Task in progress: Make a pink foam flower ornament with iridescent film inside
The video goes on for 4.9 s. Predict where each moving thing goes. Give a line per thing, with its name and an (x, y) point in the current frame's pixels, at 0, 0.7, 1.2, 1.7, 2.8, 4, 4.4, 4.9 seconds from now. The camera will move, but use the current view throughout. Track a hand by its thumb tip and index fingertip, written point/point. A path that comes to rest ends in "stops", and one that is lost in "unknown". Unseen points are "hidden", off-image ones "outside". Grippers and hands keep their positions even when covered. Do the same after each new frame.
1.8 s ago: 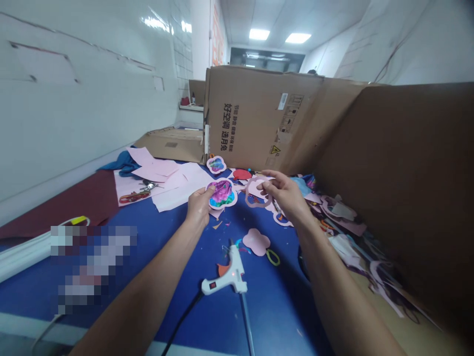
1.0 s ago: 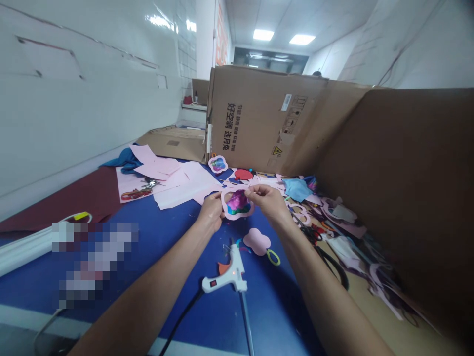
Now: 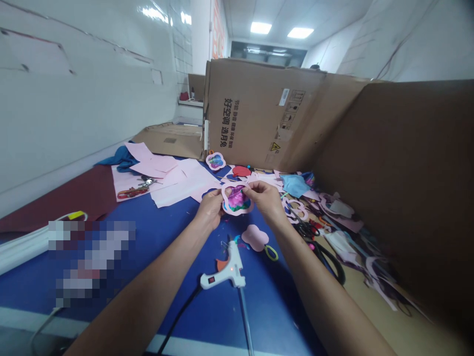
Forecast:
left hand: (235, 189)/(232, 188) (226, 180)/(231, 186) (238, 194)/(233, 191) (236, 188)/(234, 190) stops
right hand: (242, 188)/(245, 191) (243, 187)/(245, 190) (243, 187)/(246, 185) (245, 188)/(248, 181) (241, 187)/(242, 190) (238, 188)/(240, 195) stops

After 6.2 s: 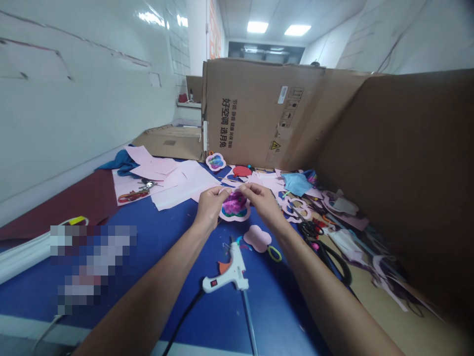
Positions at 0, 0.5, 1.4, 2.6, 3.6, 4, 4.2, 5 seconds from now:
left hand: (234, 189)/(232, 192) (238, 191)/(235, 194) (241, 197)/(237, 196) (237, 190)/(235, 197) stops
right hand: (239, 187)/(239, 194) (237, 190)/(240, 197) (238, 190)/(240, 196) (238, 191)/(240, 197) (236, 191)/(238, 196) (247, 181)/(243, 192) (244, 184)/(245, 197) (242, 192)/(247, 202)

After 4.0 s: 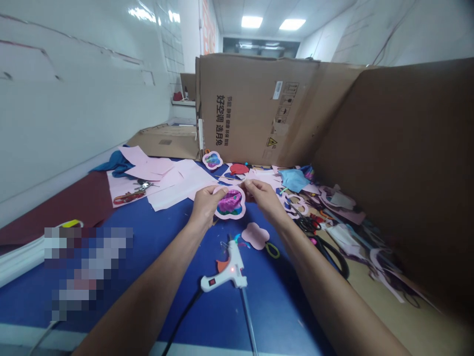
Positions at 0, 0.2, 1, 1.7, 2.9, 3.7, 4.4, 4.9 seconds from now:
pink foam flower with iridescent film: (230, 202) (228, 201) (229, 202) (239, 210) (244, 219) stops
pink foam flower outline ring: (230, 202) (228, 201) (229, 202) (239, 210) (244, 219) stops
left hand: (231, 189)/(229, 192) (229, 188)/(226, 190) (231, 187)/(227, 191) (243, 196)/(239, 198) (251, 206)/(245, 206) (250, 208)/(245, 207) (252, 208)/(246, 207) (248, 200)/(243, 203)
right hand: (242, 180)/(240, 190) (240, 182)/(242, 195) (238, 190)/(244, 200) (240, 203)/(243, 202) (246, 201)/(248, 207) (246, 201)/(248, 207) stops

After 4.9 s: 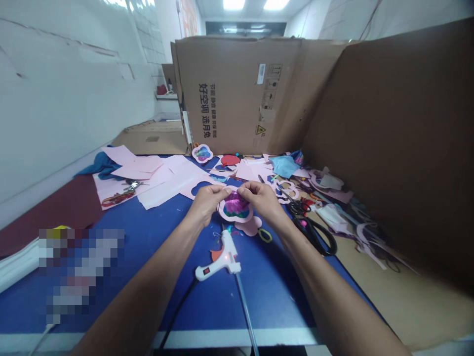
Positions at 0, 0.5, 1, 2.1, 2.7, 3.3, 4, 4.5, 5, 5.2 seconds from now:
pink foam flower with iridescent film: (236, 206) (235, 203) (236, 204) (234, 208) (228, 198) (228, 196) (236, 207) (241, 204) (248, 197) (248, 197)
pink foam flower outline ring: (236, 206) (235, 203) (236, 204) (234, 208) (228, 198) (228, 196) (236, 207) (241, 204) (248, 197) (248, 197)
left hand: (236, 190)/(233, 194) (235, 189)/(232, 191) (234, 185)/(230, 194) (238, 194)/(233, 197) (228, 185)/(223, 189) (226, 183)/(222, 188) (240, 193)/(234, 194) (243, 196)/(236, 197) (242, 204)/(234, 205) (243, 203)/(235, 205)
right hand: (238, 188)/(239, 195) (238, 188)/(239, 194) (238, 188)/(240, 194) (235, 192)/(237, 198) (241, 184)/(246, 196) (237, 188)/(241, 197) (236, 189)/(238, 195) (241, 187)/(243, 193) (249, 181)/(251, 188) (249, 181)/(251, 188)

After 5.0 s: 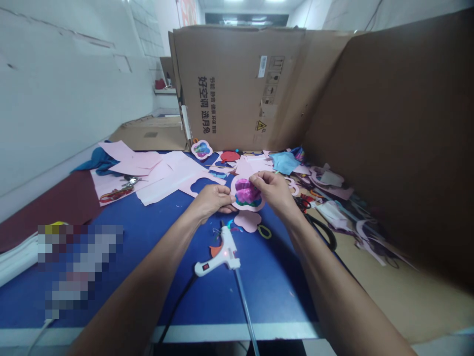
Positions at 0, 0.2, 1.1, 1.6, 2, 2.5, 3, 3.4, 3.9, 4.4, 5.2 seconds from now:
pink foam flower with iridescent film: (247, 193) (247, 193) (246, 193) (242, 195) (243, 196) (239, 200) (236, 203) (233, 205) (231, 200) stops
pink foam flower outline ring: (247, 193) (247, 193) (246, 193) (242, 195) (243, 196) (239, 200) (236, 203) (233, 205) (231, 200) stops
left hand: (242, 200)/(234, 201) (243, 200)/(235, 201) (244, 199)/(237, 198) (239, 189)/(230, 195) (239, 190)/(231, 195) (239, 190)/(230, 197) (238, 190)/(234, 192) (237, 190)/(232, 194) (233, 187)/(228, 189) stops
right hand: (249, 177)/(251, 184) (249, 177)/(251, 184) (248, 177)/(250, 185) (245, 179)/(247, 186) (245, 179)/(247, 186) (240, 183)/(242, 189) (236, 186)/(239, 192) (234, 188)/(236, 194) (240, 178)/(246, 193) (231, 190)/(238, 194) (233, 187)/(238, 192)

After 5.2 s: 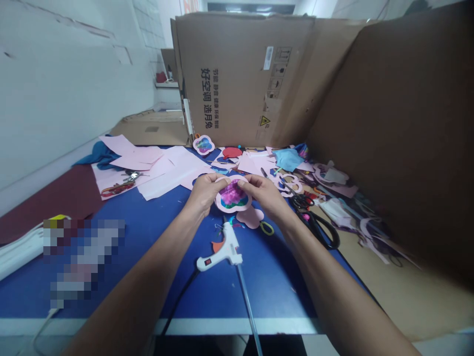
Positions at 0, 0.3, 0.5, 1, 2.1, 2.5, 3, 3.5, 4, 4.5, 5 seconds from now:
left hand: (235, 181)/(230, 184) (238, 186)/(234, 190) (239, 187)/(234, 190) (240, 180)/(236, 190) (243, 191)/(238, 188) (243, 187)/(238, 186) (240, 186)/(236, 187) (236, 182)/(232, 183) (233, 180)/(230, 181) (236, 181)/(232, 182) (240, 185)/(236, 186)

